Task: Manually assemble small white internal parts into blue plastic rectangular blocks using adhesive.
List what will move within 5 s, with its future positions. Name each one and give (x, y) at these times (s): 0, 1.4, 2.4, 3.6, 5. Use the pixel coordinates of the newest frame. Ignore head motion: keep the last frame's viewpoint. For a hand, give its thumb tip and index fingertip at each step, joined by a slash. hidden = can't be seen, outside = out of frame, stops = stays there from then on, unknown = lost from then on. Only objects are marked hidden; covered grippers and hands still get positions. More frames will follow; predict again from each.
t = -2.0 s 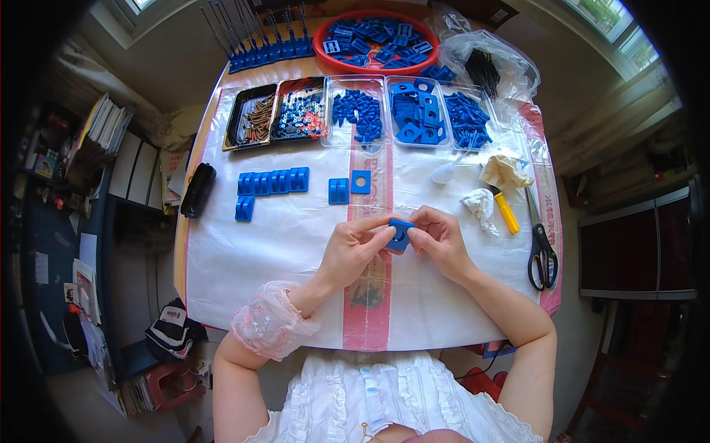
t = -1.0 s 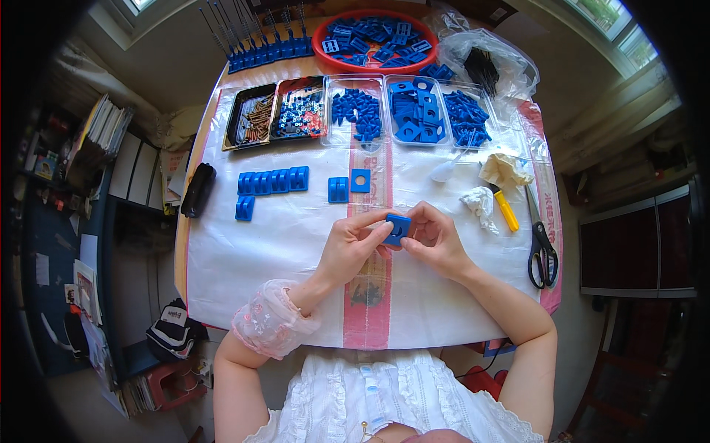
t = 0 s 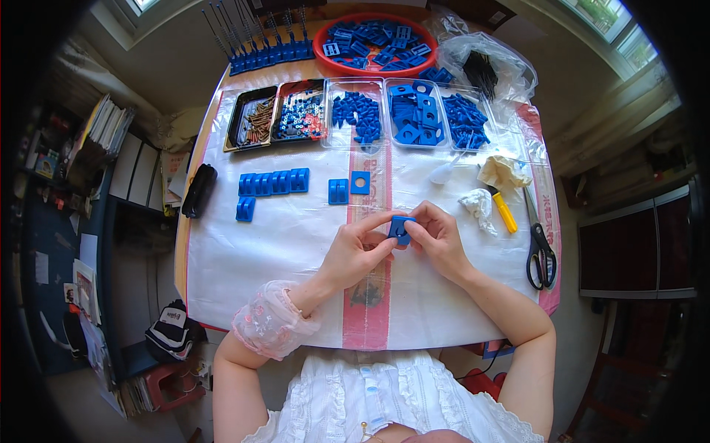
blue plastic block with round hole: (402, 229) (399, 228) (268, 212) stops
left hand: (393, 241)/(400, 211) (391, 235)/(395, 213) (263, 217)/(259, 206) (270, 214)/(249, 211) (357, 192)/(353, 171)
right hand: (407, 226)/(408, 225) (411, 220)/(408, 224) (414, 213)/(405, 213) (406, 222)/(399, 225) (405, 224)/(397, 225)

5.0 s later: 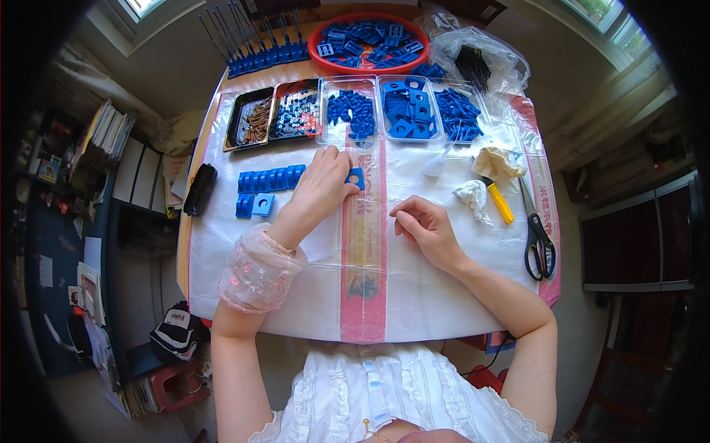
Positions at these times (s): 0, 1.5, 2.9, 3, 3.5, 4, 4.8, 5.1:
blue square plate with round hole: (354, 179) (386, 213) (388, 207) stops
white glue bottle with thin nozzle: (435, 166) (435, 166) (474, 170) (475, 175) (474, 186) (468, 190) stops
left hand: (354, 187)/(349, 167) (383, 211)/(395, 213) (376, 203)/(395, 207) stops
right hand: (400, 216)/(393, 218) (432, 196)/(433, 189) (484, 167)/(473, 165) (491, 167)/(479, 171) (481, 177)/(484, 184) stops

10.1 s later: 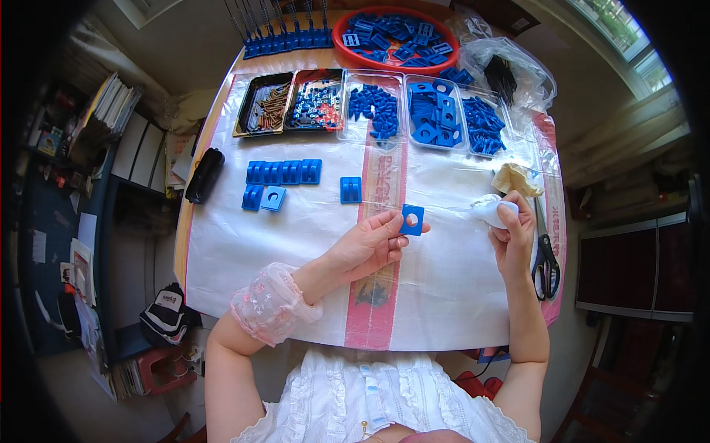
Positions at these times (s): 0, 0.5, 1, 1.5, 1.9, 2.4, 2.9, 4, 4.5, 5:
blue square plate with round hole: (412, 219) (412, 220) (412, 220) (412, 220) (412, 221) (407, 215) (405, 211) (404, 210) (401, 206) (395, 200)
left hand: (401, 212)/(416, 220) (401, 213)/(416, 219) (400, 213)/(416, 220) (401, 214)/(416, 218) (400, 213)/(417, 219) (393, 206)/(410, 215) (390, 203)/(410, 208) (391, 200)/(407, 211) (386, 199)/(404, 207) (380, 194)/(400, 202)

